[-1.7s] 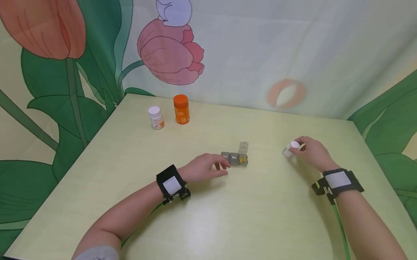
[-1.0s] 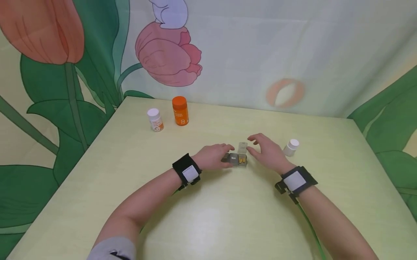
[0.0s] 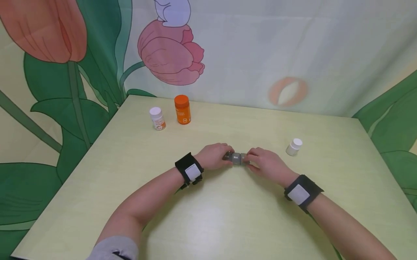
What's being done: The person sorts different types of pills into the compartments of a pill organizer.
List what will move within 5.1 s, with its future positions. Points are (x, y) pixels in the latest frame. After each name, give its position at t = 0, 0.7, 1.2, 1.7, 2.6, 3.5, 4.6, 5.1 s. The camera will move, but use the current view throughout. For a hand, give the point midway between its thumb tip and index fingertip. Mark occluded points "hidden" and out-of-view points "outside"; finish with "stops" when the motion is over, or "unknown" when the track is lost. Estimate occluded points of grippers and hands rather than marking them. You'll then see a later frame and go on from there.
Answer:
orange pill bottle: (183, 113) (183, 113) (183, 113) (183, 113) (183, 113) (183, 113) (183, 116) (188, 136)
orange bottle cap: (182, 100) (182, 100) (182, 100) (182, 100) (182, 100) (182, 100) (181, 103) (186, 123)
left hand: (231, 158) (228, 158) (227, 158) (227, 157) (227, 158) (213, 128) (185, 107) (191, 128)
right hand: (244, 163) (243, 164) (233, 159) (233, 160) (234, 151) (246, 147) (255, 156) (257, 163)

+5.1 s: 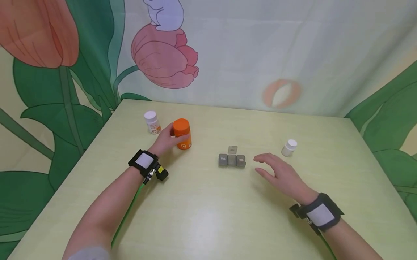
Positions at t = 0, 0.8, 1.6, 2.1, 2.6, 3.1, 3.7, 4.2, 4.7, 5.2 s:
orange pill bottle: (183, 139) (218, 183) (236, 192) stops
orange bottle cap: (181, 126) (219, 171) (240, 178) (240, 179) (240, 179) (240, 178) (240, 178) (240, 178) (240, 177) (263, 159)
left hand: (186, 131) (223, 176) (242, 182) stops
right hand: (253, 164) (245, 172) (231, 179) (235, 175) (241, 177) (228, 175) (243, 176) (236, 179) (234, 174) (261, 158)

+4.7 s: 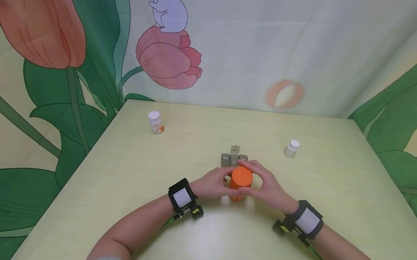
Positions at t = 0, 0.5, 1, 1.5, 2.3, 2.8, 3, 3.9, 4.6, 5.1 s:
orange pill bottle: (239, 189) (239, 189) (240, 188) (240, 187) (239, 188) (239, 188) (239, 188) (254, 156) (247, 157) (245, 155)
orange bottle cap: (242, 177) (265, 159) (276, 172) (277, 181) stops
left hand: (243, 182) (244, 183) (244, 183) (244, 183) (226, 155) (227, 158) stops
right hand: (236, 173) (263, 158) (271, 171) (270, 180) (241, 180) (235, 182) (235, 182) (247, 156) (244, 155) (244, 153)

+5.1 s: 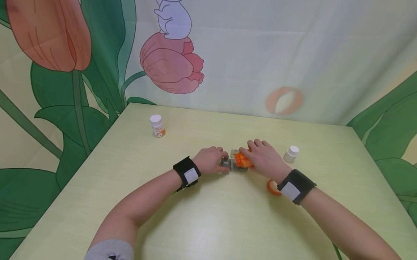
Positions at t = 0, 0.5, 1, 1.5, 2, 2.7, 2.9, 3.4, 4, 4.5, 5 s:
orange pill bottle: (246, 159) (244, 158) (243, 158) (242, 159) (242, 159) (258, 158) (255, 176) (240, 197) stops
left hand: (227, 164) (227, 164) (227, 164) (227, 164) (227, 164) (227, 164) (227, 164) (227, 164) (228, 162) (238, 167) (245, 193)
right hand: (244, 158) (244, 156) (242, 154) (240, 152) (240, 152) (250, 160) (246, 172) (234, 192) (236, 191) (261, 182) (268, 183)

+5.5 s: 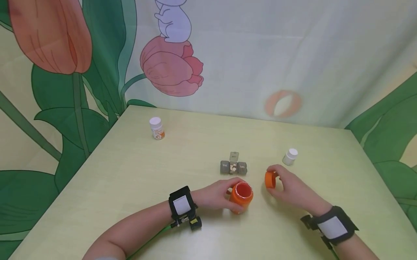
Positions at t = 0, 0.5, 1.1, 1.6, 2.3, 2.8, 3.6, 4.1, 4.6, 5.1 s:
orange bottle cap: (270, 179) (255, 175) (245, 187) stops
right hand: (264, 179) (253, 175) (245, 188) (239, 188) (239, 189) (240, 187) (240, 183) (236, 184) (250, 186) (237, 182)

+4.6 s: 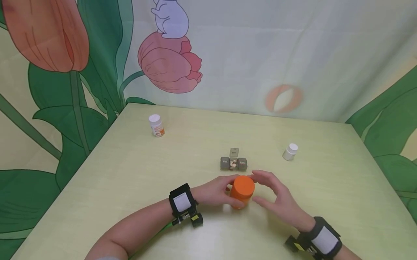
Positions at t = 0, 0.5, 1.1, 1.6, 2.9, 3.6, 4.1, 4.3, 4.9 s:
orange pill bottle: (240, 198) (240, 198) (241, 198) (242, 197) (308, 163) stops
orange bottle cap: (244, 186) (244, 185) (244, 186) (246, 186) (318, 152) stops
left hand: (245, 192) (245, 192) (244, 193) (243, 191) (227, 174) (225, 161) stops
right hand: (250, 182) (236, 179) (234, 180) (237, 180) (308, 145) (234, 149) (233, 156) (233, 163) (232, 167)

